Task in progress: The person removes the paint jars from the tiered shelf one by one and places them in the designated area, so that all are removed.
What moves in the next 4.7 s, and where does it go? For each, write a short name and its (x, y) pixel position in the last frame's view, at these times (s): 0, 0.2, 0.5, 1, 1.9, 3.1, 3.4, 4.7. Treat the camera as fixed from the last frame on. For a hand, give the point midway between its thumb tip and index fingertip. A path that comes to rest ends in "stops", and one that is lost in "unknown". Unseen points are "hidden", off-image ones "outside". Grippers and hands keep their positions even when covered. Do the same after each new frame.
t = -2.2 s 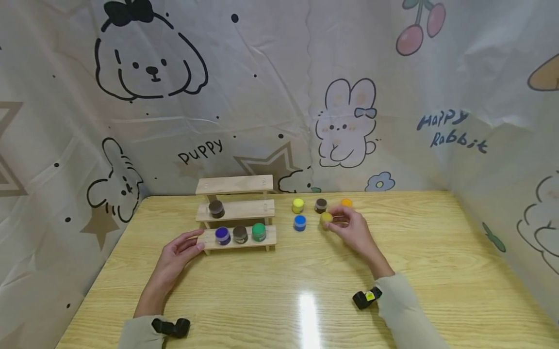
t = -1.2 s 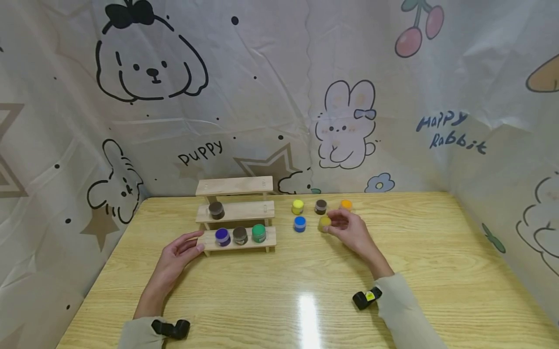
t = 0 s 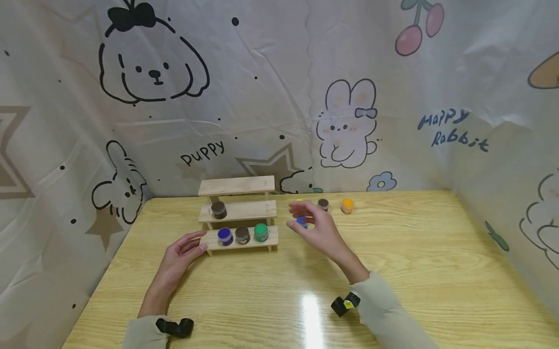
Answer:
dark brown paint jar: (218, 209) (218, 209) (218, 209) (218, 209) (219, 209) (236, 207) (246, 208) (317, 209)
right hand: (288, 213) (273, 210) (255, 206) (232, 204) (220, 207) (235, 205) (245, 207) (315, 208)

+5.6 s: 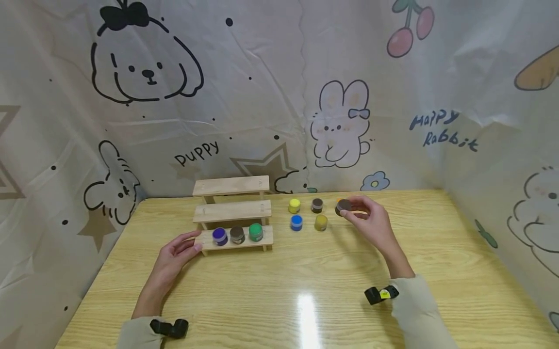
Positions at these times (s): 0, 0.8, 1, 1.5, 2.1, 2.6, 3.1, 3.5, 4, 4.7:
dark brown paint jar: (343, 207) (345, 219) stops
right hand: (342, 205) (344, 216) (344, 217) (345, 218) (341, 207) (323, 210) (303, 219) (286, 223) (266, 226) (255, 229)

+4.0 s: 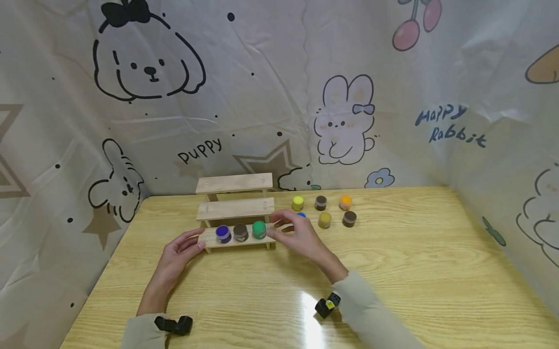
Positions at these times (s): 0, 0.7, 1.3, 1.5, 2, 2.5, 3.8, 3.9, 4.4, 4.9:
green paint jar: (259, 230) (258, 229) (260, 230) (263, 230) (276, 234) (290, 235) (301, 237) stops
right hand: (269, 223) (258, 227) (259, 228) (261, 228) (273, 232) (289, 233) (300, 235) (300, 235) (298, 226) (272, 227)

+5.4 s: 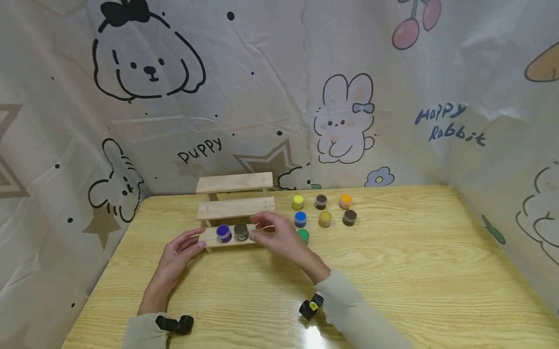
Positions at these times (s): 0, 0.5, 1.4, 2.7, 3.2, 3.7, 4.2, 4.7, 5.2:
dark brown paint jar: (241, 232) (240, 231) (242, 231) (283, 231) (302, 234) (319, 228) (326, 233) stops
right hand: (251, 226) (242, 228) (240, 229) (281, 230) (300, 232) (317, 225) (324, 230) stops

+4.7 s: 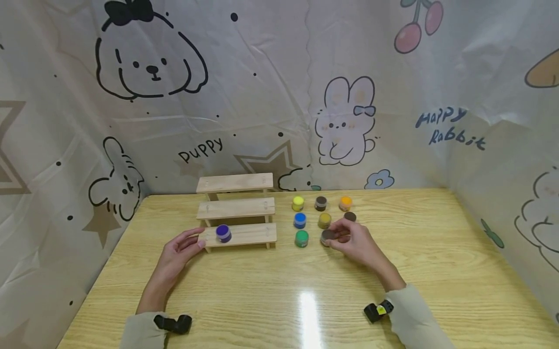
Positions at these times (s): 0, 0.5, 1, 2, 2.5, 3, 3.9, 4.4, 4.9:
right hand: (326, 234) (327, 232) (325, 223) (282, 224) (260, 223) (240, 224) (223, 229) (223, 229) (228, 230)

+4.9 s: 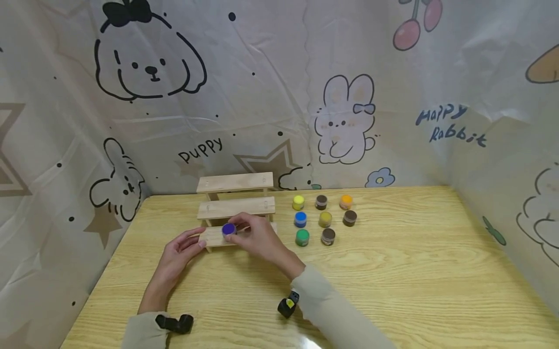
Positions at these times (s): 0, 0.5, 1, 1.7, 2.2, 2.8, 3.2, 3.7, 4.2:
purple paint jar: (229, 231) (243, 233) (268, 234) (299, 231) (316, 227) (338, 223) (348, 224) (350, 232) (354, 234)
right hand: (228, 229) (241, 232) (264, 233) (296, 230) (314, 226) (334, 222) (345, 224) (348, 230) (351, 233)

